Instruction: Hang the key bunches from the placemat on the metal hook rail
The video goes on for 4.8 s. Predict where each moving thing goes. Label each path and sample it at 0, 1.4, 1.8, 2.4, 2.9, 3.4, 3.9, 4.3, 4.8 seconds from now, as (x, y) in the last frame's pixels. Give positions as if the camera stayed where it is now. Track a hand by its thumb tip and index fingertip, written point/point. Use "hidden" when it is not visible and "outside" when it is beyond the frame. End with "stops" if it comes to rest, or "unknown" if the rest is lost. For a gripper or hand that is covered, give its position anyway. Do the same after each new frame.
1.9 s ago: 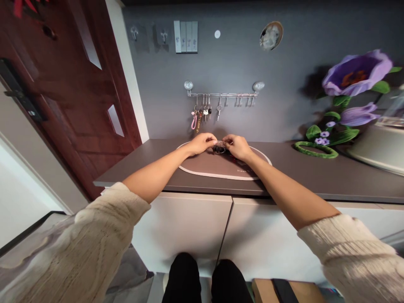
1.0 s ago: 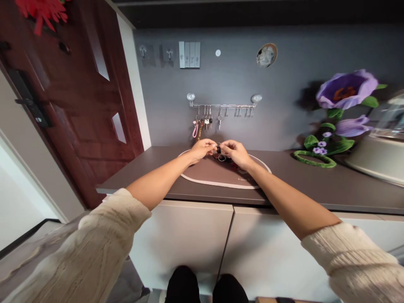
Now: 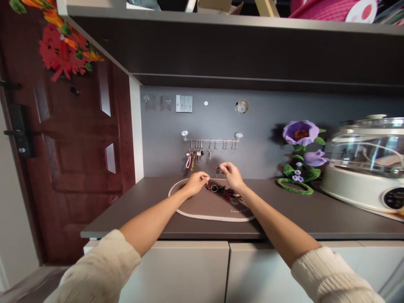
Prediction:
small key bunch with black fob: (218, 171) (215, 154) stops
key bunch with red charm: (232, 199) (232, 199) (232, 199) (232, 199) (232, 199) (229, 197) (224, 193) (220, 187) (217, 178)
left hand: (209, 178)/(210, 180) (207, 176)/(208, 178) (206, 176)/(208, 178) (219, 179)/(219, 178) (225, 193)/(226, 195) (223, 195)/(223, 197) (217, 185)/(220, 187) (213, 177)/(215, 179) (211, 170)/(212, 171)
right hand: (221, 166)/(220, 168) (218, 152)/(218, 152) (220, 153)/(219, 153) (226, 165)/(225, 166) (231, 185)/(230, 186) stops

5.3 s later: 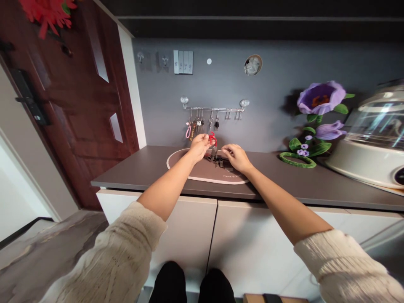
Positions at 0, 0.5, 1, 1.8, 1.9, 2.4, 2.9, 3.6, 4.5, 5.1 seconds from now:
key bunch with red charm: (213, 141) (217, 140) (219, 140) (220, 145) (220, 144) (223, 146) (223, 132) (226, 126) (225, 128) (226, 130)
left hand: (208, 135)/(209, 137) (214, 136)/(212, 138) (216, 137)/(215, 139) (213, 143)/(213, 143) (214, 144)/(215, 144) (219, 145)/(219, 145) (216, 142)/(215, 147) (215, 144)/(214, 148) (212, 143)/(211, 148) (209, 143)/(209, 146)
right hand: (223, 150)/(221, 152) (218, 153)/(220, 151) (222, 150)/(223, 150) (231, 143)/(230, 146) (232, 142)/(231, 146) (231, 138)/(230, 142) (229, 124)/(229, 125) (231, 117)/(231, 117) (229, 123)/(228, 123) (228, 124)/(227, 122)

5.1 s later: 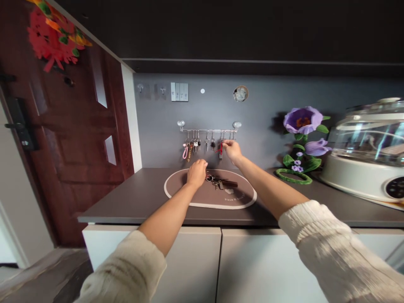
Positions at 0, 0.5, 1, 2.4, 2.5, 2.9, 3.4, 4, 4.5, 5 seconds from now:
key bunch with brown strap: (222, 181) (222, 181) (216, 182) (213, 177) (213, 176) (212, 173) (213, 173) (219, 172) (221, 168) (230, 151)
left hand: (206, 164)/(206, 166) (205, 170)/(207, 171) (207, 177)/(212, 177) (209, 167)/(208, 166) (209, 166)/(208, 165) (210, 163)/(209, 162) (211, 163)/(208, 162) (215, 168)/(213, 165) (212, 167)/(214, 168) (211, 166)/(213, 168)
right hand: (223, 144)/(222, 142) (221, 164)/(220, 164) (221, 173)/(217, 173) (218, 172)/(215, 171) (217, 171)/(214, 170) (216, 169)/(212, 167) (216, 169)/(214, 173) (221, 163)/(219, 164) (227, 158)/(223, 160) (232, 140)/(231, 143)

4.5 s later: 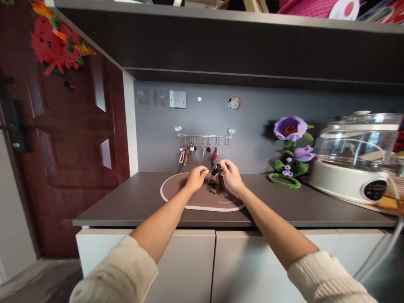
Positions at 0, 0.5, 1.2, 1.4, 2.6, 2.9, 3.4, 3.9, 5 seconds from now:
key bunch with brown strap: (216, 171) (225, 156) (220, 154) stops
key bunch with black fob and clip: (212, 189) (212, 189) (212, 189) (212, 189) (212, 189) (212, 189) (211, 187) (211, 180) (207, 175)
left hand: (208, 171)/(209, 172) (206, 169)/(208, 172) (205, 169)/(207, 171) (205, 168)/(206, 171) (203, 169)/(205, 171) (205, 173)/(206, 177) (205, 177)/(206, 179) (206, 180)/(207, 182) (201, 170)/(203, 170)
right hand: (221, 162)/(218, 164) (227, 145)/(225, 148) (223, 142)/(221, 144) (222, 142)/(221, 145) (221, 157)/(219, 158) (215, 175)/(214, 177) (214, 181)/(212, 183) (216, 174)/(214, 175) (216, 171)/(215, 172)

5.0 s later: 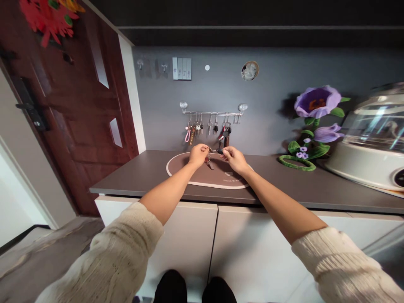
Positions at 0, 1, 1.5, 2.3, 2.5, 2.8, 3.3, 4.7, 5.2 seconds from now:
key bunch with black fob and clip: (213, 155) (213, 158) (216, 158) (237, 138) (238, 134) (237, 132) (236, 133) (233, 134) (233, 134)
left hand: (208, 150)/(210, 149) (215, 149)/(215, 149) (218, 150)/(217, 151) (214, 149)/(212, 157) (213, 149)/(211, 157) (212, 149)/(211, 156) (212, 148)/(210, 156) (196, 144)/(197, 149) (197, 149)/(198, 152)
right hand: (223, 151)/(222, 152) (219, 152)/(218, 153) (222, 149)/(221, 152) (239, 129)/(239, 133) (240, 125)/(241, 127) (240, 123)/(240, 123) (238, 126)/(237, 127) (220, 145)/(218, 144) (206, 161)/(204, 160)

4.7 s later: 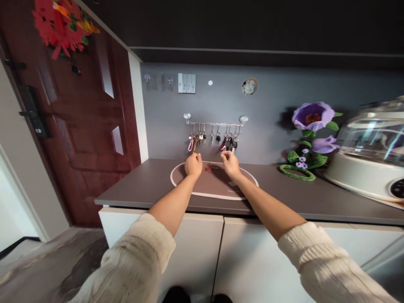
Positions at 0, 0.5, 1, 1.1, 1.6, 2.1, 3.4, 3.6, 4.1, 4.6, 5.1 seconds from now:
key with flat red tag: (208, 169) (209, 170) (208, 169) (208, 169) (211, 167) (214, 159) (211, 160) (208, 162) (213, 162) (218, 159) (239, 146)
left hand: (199, 154)/(200, 159) (200, 158)/(201, 161) (200, 158)/(201, 161) (200, 158)/(201, 161) (200, 158)/(201, 161) (209, 161)/(208, 161) (206, 155)/(207, 155) (207, 155)/(208, 155) (212, 156)/(212, 156) (212, 157)/(213, 160) (213, 158)/(213, 163)
right hand: (222, 155)/(220, 154) (209, 171)/(207, 169) (208, 172)/(206, 172) (207, 172)/(205, 173) (210, 167)/(209, 169) (217, 159)/(213, 159) (214, 163)/(214, 162) (212, 161)/(213, 161) (214, 158)/(215, 159) (220, 154)/(221, 156) (239, 139)/(240, 142)

